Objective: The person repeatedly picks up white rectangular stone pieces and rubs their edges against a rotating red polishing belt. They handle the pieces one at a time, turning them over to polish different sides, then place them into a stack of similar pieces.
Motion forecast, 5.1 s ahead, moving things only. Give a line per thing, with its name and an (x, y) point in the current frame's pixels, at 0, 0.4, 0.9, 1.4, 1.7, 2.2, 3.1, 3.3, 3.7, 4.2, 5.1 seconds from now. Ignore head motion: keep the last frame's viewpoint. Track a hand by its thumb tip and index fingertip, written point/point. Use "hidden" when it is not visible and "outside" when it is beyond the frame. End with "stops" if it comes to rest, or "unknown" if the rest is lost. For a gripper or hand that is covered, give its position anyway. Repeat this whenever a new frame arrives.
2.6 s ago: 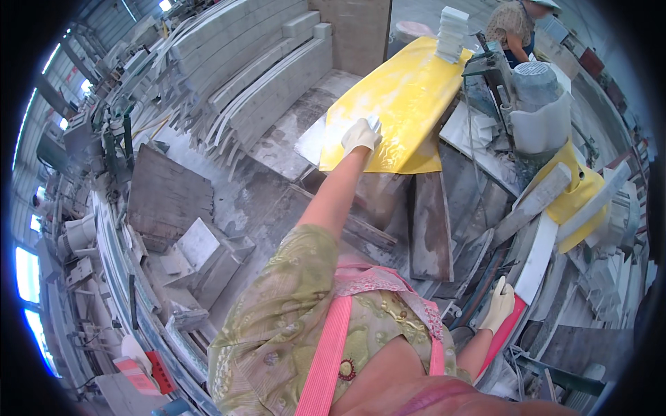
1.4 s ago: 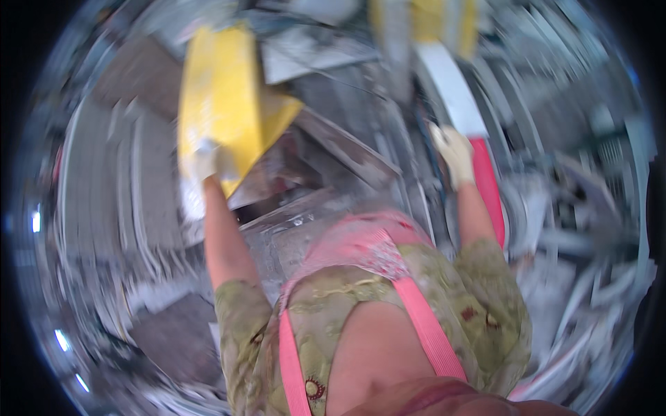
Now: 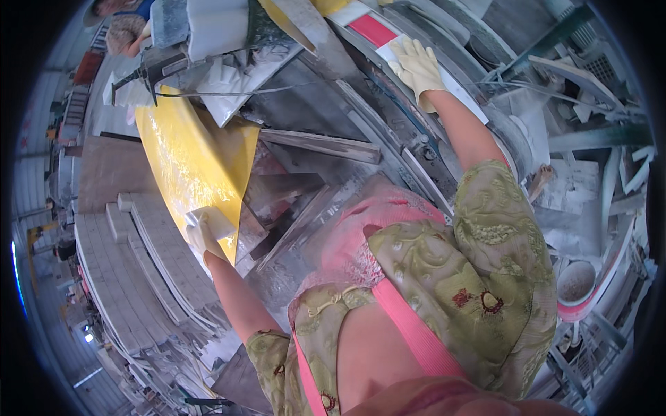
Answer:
white square stone tile: (465, 102) (462, 127) (440, 93) (444, 89) (407, 79) (219, 200) hidden hidden hidden hidden hidden
white square stone tile: (395, 54) (395, 54) (395, 54) (395, 54) (395, 54) (395, 54) (417, 73) (415, 73) (251, 158) (232, 195) (227, 210)
left hand: (203, 213)/(195, 219) (201, 206)/(192, 213) (203, 207)/(195, 214) (209, 203)/(203, 204) (203, 203)/(204, 210) (200, 203)/(209, 211) (201, 208)/(198, 212) (199, 208)/(196, 209) (202, 205)/(201, 210) (204, 204)/(205, 211) (209, 208)/(201, 216)
right hand: (393, 65)/(393, 44) (471, 145)/(457, 105) (458, 111)/(449, 85) (446, 103)/(438, 76) (383, 80)/(388, 71) (213, 231)/(219, 205) (429, 92)/(420, 62) (424, 77)/(419, 54) (247, 161)/(251, 159) (245, 219)/(217, 189) (237, 223)/(212, 199)

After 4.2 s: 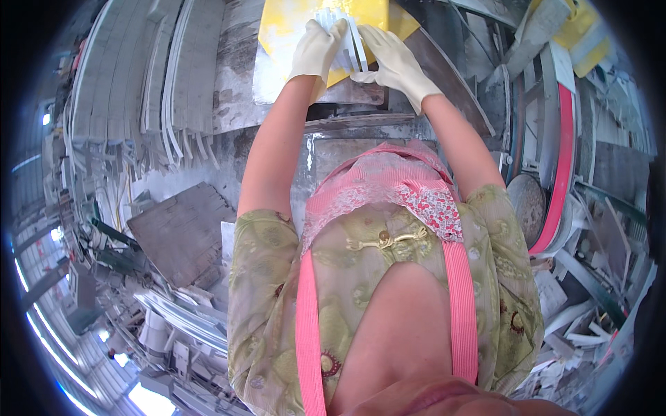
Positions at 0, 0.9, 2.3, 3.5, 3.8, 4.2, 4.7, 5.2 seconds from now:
stack of white stone tiles: (335, 36) (331, 41) (339, 40) (342, 44) (342, 44) (343, 45) (331, 46) (330, 52)
left hand: (345, 23)/(322, 31) (345, 30)/(310, 30) (357, 27)/(327, 23) (362, 24)/(329, 20) (361, 26)/(328, 18) (363, 22)/(328, 16) (357, 15)/(321, 11) (351, 16)/(314, 15)
right hand: (354, 73)/(361, 25) (353, 69)/(358, 27) (342, 92)/(359, 65) (325, 85)/(334, 87) (312, 84)/(323, 83) (341, 88)/(342, 65) (351, 75)/(345, 13) (336, 77)/(336, 9)

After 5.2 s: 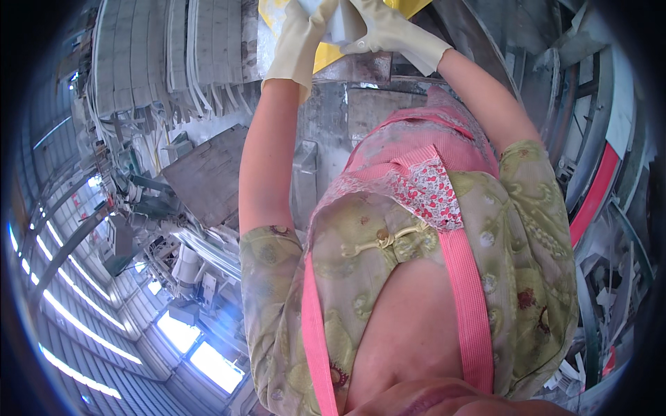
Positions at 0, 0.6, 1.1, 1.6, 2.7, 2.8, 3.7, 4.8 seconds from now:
stack of white stone tiles: (333, 21) (329, 24) (309, 37) stops
white square stone tile: hidden outside outside (223, 136) (284, 229) (288, 238) (313, 260) (300, 256)
white square stone tile: hidden outside outside (205, 114) (249, 230) (252, 241) (265, 303) (229, 242)
left hand: outside outside outside (227, 148)/(227, 131) (283, 236)/(279, 226) (287, 244)/(283, 232) (318, 271)/(312, 261) (304, 262)/(298, 254)
right hand: (341, 49)/outside (321, 24)/outside outside (185, 100)/(193, 93) (252, 237)/(263, 216) (255, 247)/(264, 225) (262, 310)/(264, 288) (221, 229)/(230, 235)

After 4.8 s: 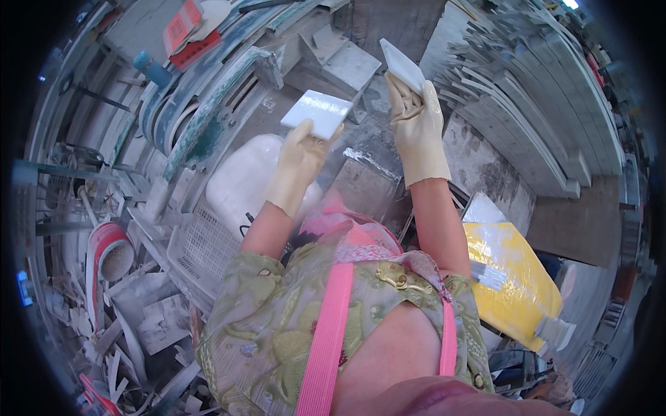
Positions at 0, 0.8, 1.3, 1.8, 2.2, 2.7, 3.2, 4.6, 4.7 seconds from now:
white square stone tile: (316, 113) (314, 101) (292, 81) (274, 90) (328, 80) (431, 105) (523, 211) hidden hidden
white square stone tile: (403, 67) (384, 74) (407, 83) (405, 85) (421, 93) (481, 134) (516, 263) hidden hidden
left hand: (310, 119)/(315, 109) (302, 108)/(311, 101) (280, 91)/(295, 84) (272, 92)/(285, 86) (336, 88)/(334, 95) (426, 115)/(430, 113) (511, 210)/(512, 212) (474, 294)/(496, 267) (474, 293)/(497, 266)
right hand: (429, 82)/(405, 72) (412, 83)/(386, 75) (428, 95)/(411, 86) (428, 95)/(411, 89) (443, 104)/(427, 98) (495, 149)/(481, 136) (515, 279)/(515, 268) (475, 305)/(467, 301) (476, 311)/(468, 305)

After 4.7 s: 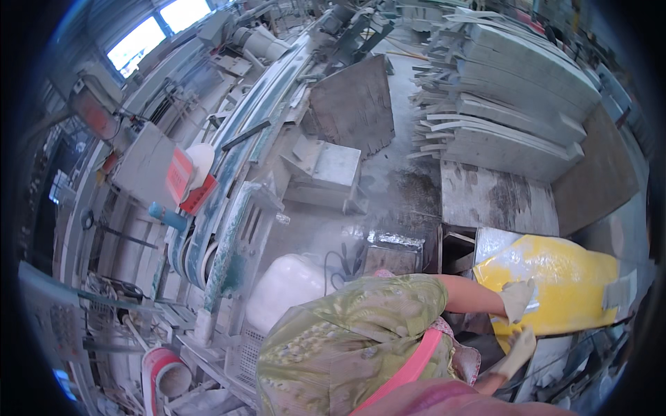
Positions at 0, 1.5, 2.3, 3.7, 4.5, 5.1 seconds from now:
stack of white stone tiles: (529, 297) (510, 289) (514, 285) (517, 310) (517, 308) (505, 299)
white square stone tile: hidden hidden hidden (507, 339) (491, 324) hidden
left hand: (515, 316)/(527, 279) (524, 304)/(527, 285) (514, 297)/(525, 276) (502, 323)/(531, 287) (508, 327)/(530, 284) (499, 306)/(533, 287)
right hand: (528, 328)/(519, 327) outside outside (510, 336)/(511, 338) (481, 310)/(504, 324) (512, 322)/(518, 326)

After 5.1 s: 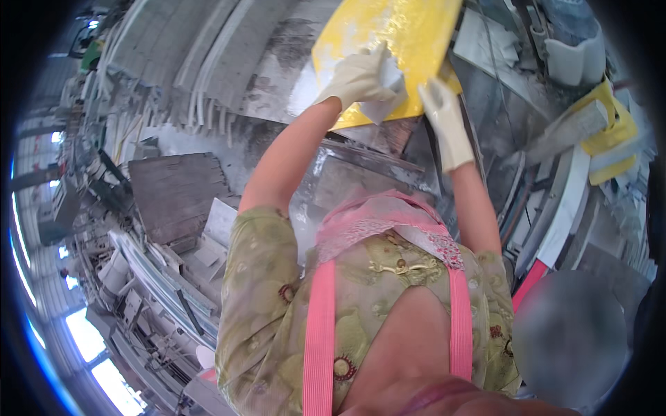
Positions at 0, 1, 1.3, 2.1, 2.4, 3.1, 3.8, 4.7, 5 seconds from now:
stack of white stone tiles: (385, 88) (372, 90) (374, 90) (358, 77) (377, 84) (360, 83) (362, 84) (357, 83) (370, 84)
white square stone tile: hidden hidden hidden (539, 261) (538, 262) (534, 265) (548, 238) (555, 208) (560, 218)
left hand: (389, 100)/(382, 50) (355, 97)/(332, 89) (340, 80)/(330, 73) (364, 90)/(358, 66) (382, 97)/(358, 71) (370, 84)/(349, 57) (373, 87)/(350, 59) (368, 90)/(343, 61) (386, 92)/(366, 69)

